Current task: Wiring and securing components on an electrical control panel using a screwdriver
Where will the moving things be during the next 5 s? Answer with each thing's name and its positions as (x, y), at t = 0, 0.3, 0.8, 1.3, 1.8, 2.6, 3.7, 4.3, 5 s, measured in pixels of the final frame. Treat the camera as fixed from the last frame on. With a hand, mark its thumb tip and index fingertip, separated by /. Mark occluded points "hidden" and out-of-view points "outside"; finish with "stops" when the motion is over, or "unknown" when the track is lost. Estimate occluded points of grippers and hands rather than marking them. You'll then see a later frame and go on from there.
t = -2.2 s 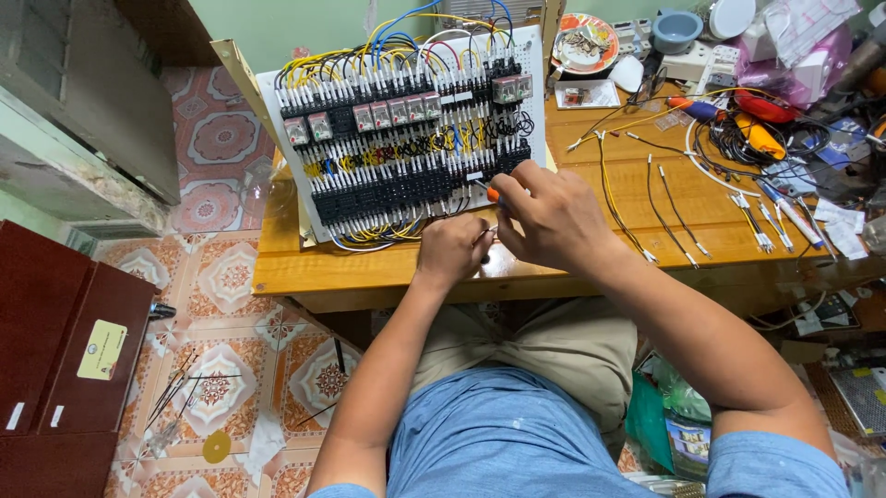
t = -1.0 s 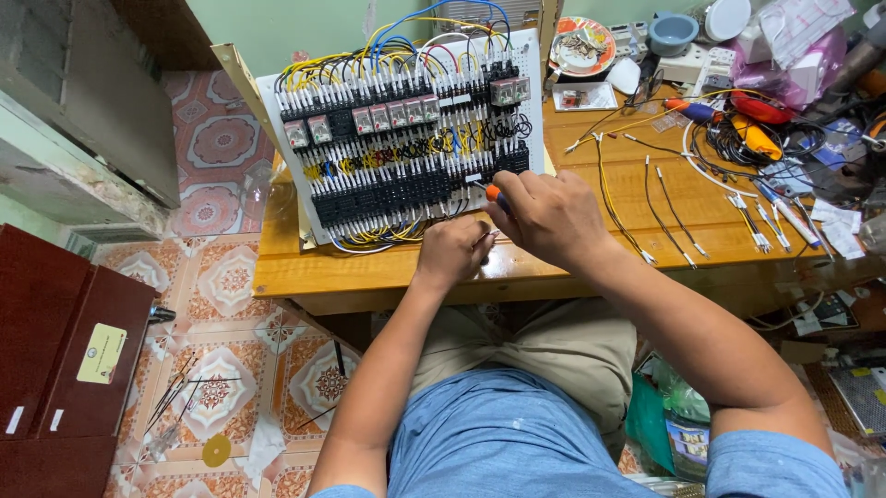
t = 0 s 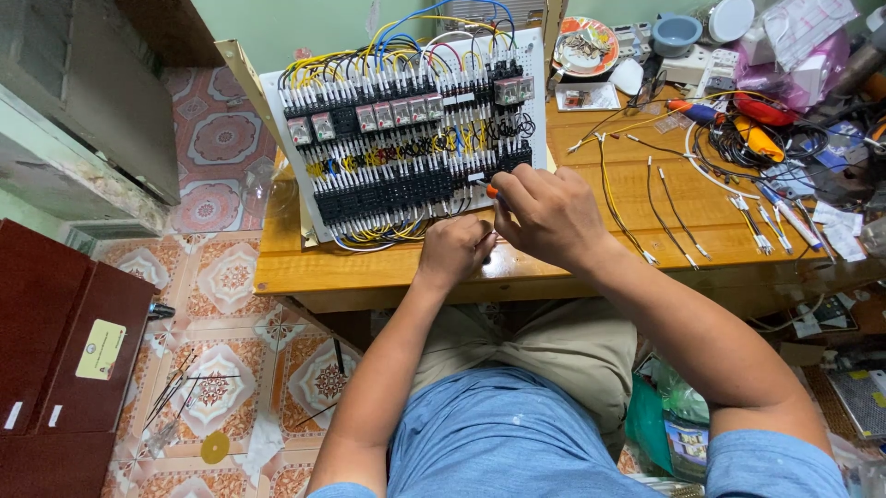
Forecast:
orange and blue screwdriver: (494, 192) (490, 202) (464, 212) stops
left hand: (493, 238)/(486, 237) (494, 231)/(483, 238) (474, 235)/(475, 248) (461, 243)/(464, 248) (466, 248)/(468, 248) (465, 248)/(467, 257) (463, 245)/(467, 252) (464, 244)/(465, 249) (467, 240)/(465, 244)
right hand: (502, 199)/(498, 183) (499, 210)/(498, 201) (472, 221)/(473, 212) (448, 221)/(466, 212) (465, 234)/(452, 217) (453, 225)/(454, 208) (461, 222)/(447, 200) (454, 227)/(446, 200) (459, 226)/(442, 194)

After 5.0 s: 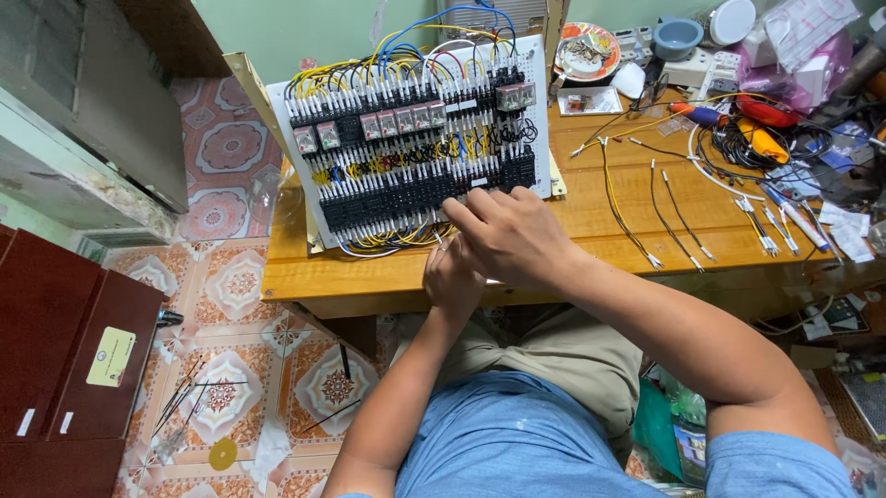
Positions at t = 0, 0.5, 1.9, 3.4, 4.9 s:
orange and blue screwdriver: (460, 214) (460, 216) (541, 236) (549, 233) (551, 233)
left hand: (470, 245)/(468, 249) (469, 256)/(469, 253) (501, 241)/(499, 236) (483, 231)/(483, 226) (486, 234)/(483, 233)
right hand: (460, 232)/(443, 200) (456, 225)/(447, 206) (511, 232)/(514, 224) (523, 221)/(529, 212) (523, 224)/(530, 214)

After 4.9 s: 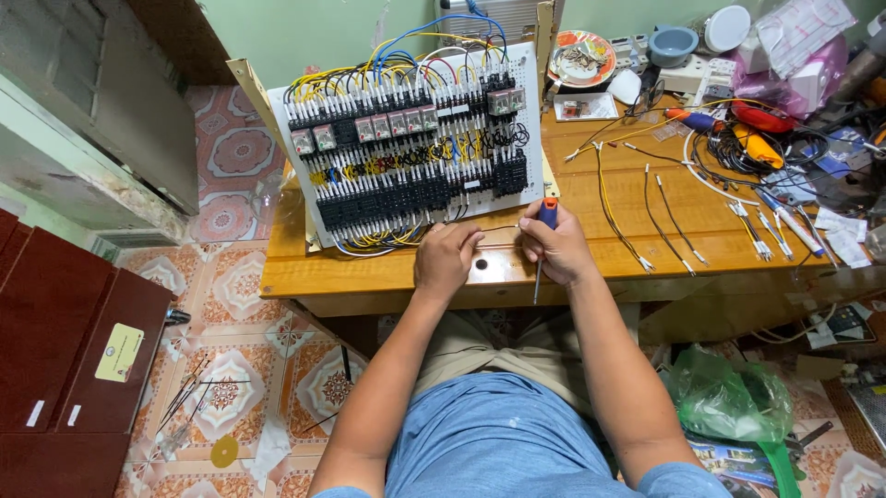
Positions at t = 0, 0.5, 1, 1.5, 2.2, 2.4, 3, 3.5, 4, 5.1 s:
orange and blue screwdriver: (545, 232) (544, 233) (540, 234) (543, 234) (551, 229) (550, 229) (549, 231) (544, 233) (541, 235) (632, 252)
short black wire with white ends: (498, 228) (497, 228) (496, 233) (496, 233) (501, 228) (501, 227) (499, 232) (498, 234) (496, 236) (564, 227)
left hand: (482, 234)/(480, 233) (483, 237)/(481, 237) (486, 239)/(482, 240) (488, 239)/(482, 241) (484, 238)/(477, 242) (482, 235)/(477, 238) (486, 238)/(478, 243) (487, 244)/(483, 242) (485, 243)/(487, 241) (504, 256)/(488, 206)
right hand: (518, 224)/(525, 214) (516, 224)/(523, 216) (510, 227)/(518, 218) (511, 227)/(520, 216) (523, 216)/(534, 209) (522, 217)/(533, 209) (518, 220)/(530, 211) (513, 225)/(522, 215) (509, 232)/(519, 217) (596, 265)/(602, 253)

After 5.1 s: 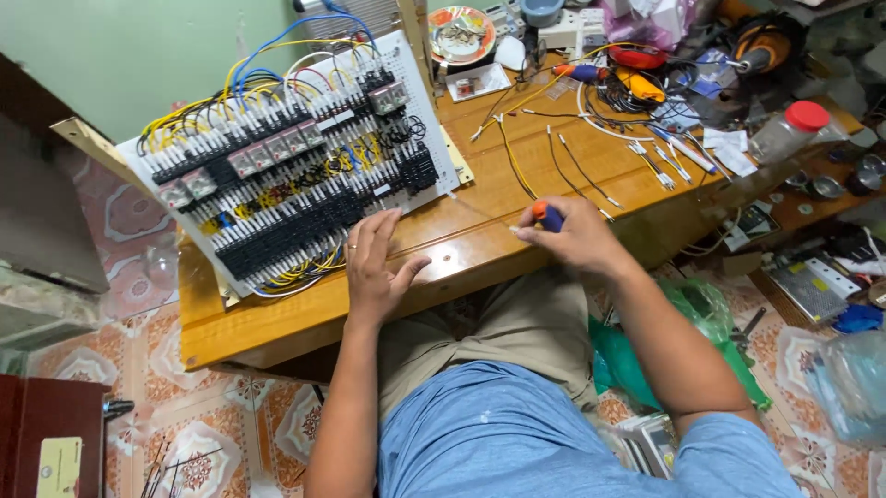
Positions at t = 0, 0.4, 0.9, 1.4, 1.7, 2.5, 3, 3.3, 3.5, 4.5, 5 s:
orange and blue screwdriver: (550, 219) (639, 103) (609, 86) (611, 92) (619, 82) (566, 164) (418, 213) (394, 209) stops
short black wire with white ends: (480, 212) (581, 112) (556, 102) (558, 108) (551, 111) stops
left hand: (430, 257)/(399, 211) (429, 249)/(409, 221) (424, 242)/(411, 221) (422, 240)/(411, 225) (419, 238)/(408, 226) (395, 238)/(381, 226) (402, 240)/(374, 222) (405, 243)/(379, 221) stops
right hand: (521, 239)/(523, 227) (625, 120)/(618, 114) (596, 106)/(594, 99) (594, 110)/(596, 104) (597, 97)/(603, 86) (534, 185)/(546, 149) (421, 224)/(426, 216) (396, 220)/(398, 217) (390, 217)/(393, 213) (400, 224)/(399, 225) (392, 218)/(408, 200)

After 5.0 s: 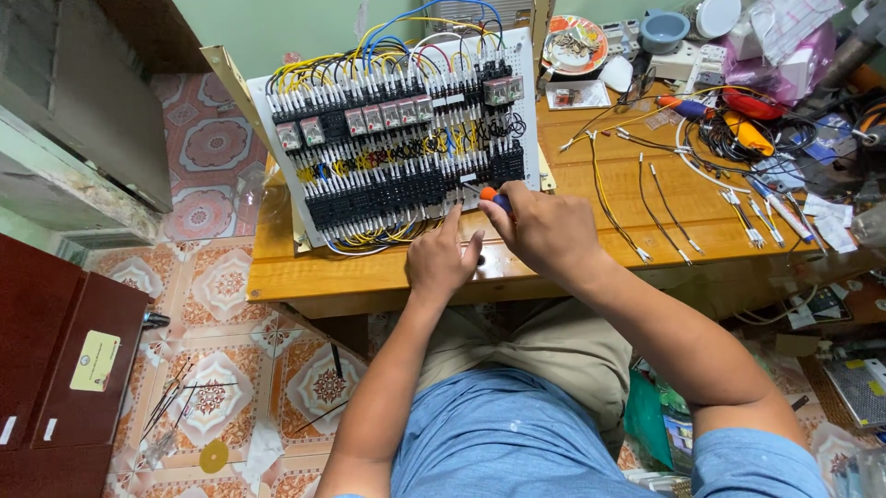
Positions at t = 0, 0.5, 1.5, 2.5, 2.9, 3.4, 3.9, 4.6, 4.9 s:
orange and blue screwdriver: (491, 196) (484, 194) (482, 194) (483, 195) (482, 193) (481, 199) (441, 219) (434, 221) (426, 219)
left hand: (482, 237)/(459, 208) (483, 234)/(460, 208) (481, 238)/(460, 220) (478, 231)/(472, 237) (476, 231)/(470, 237) (469, 237)/(466, 242) (448, 236)/(451, 242) (452, 251)/(450, 238) (451, 251)/(450, 238)
right hand: (488, 206)/(505, 193) (488, 202)/(480, 190) (489, 203)/(480, 179) (479, 206)/(482, 176) (490, 206)/(479, 179) (486, 204)/(487, 200) (441, 228)/(446, 219) (423, 232)/(438, 220) (431, 242)/(425, 230)

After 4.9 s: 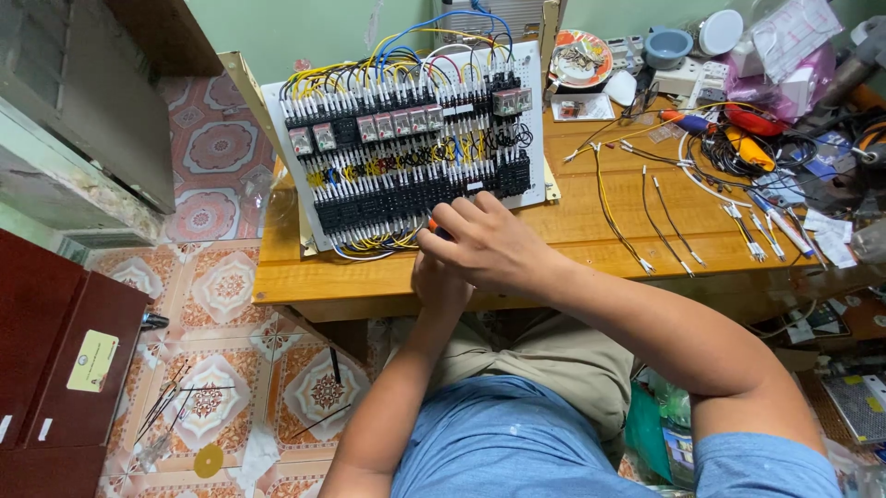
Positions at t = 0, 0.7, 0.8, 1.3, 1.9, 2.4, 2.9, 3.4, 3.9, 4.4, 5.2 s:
orange and blue screwdriver: (435, 225) (444, 220) (442, 220) (443, 220) (440, 222) (443, 223) (451, 253) (533, 235) (520, 261) (525, 260) (536, 256)
left hand: (456, 258)/(455, 245) (463, 255)/(456, 256) (465, 259)/(454, 257) (461, 258)/(456, 257) (462, 259)/(459, 256) (456, 258)/(456, 260) (464, 259)/(454, 256) (484, 245)/(480, 246) (488, 255)/(487, 256) (482, 248)/(476, 246) (479, 244)/(470, 242)
right hand: (439, 248)/(433, 236) (436, 243)/(434, 218) (447, 239)/(423, 214) (441, 237)/(419, 209) (443, 248)/(427, 221) (440, 242)/(426, 215) (439, 248)/(440, 233) (522, 192)/(516, 216) (494, 252)/(497, 228) (501, 251)/(510, 226) (512, 245)/(524, 222)

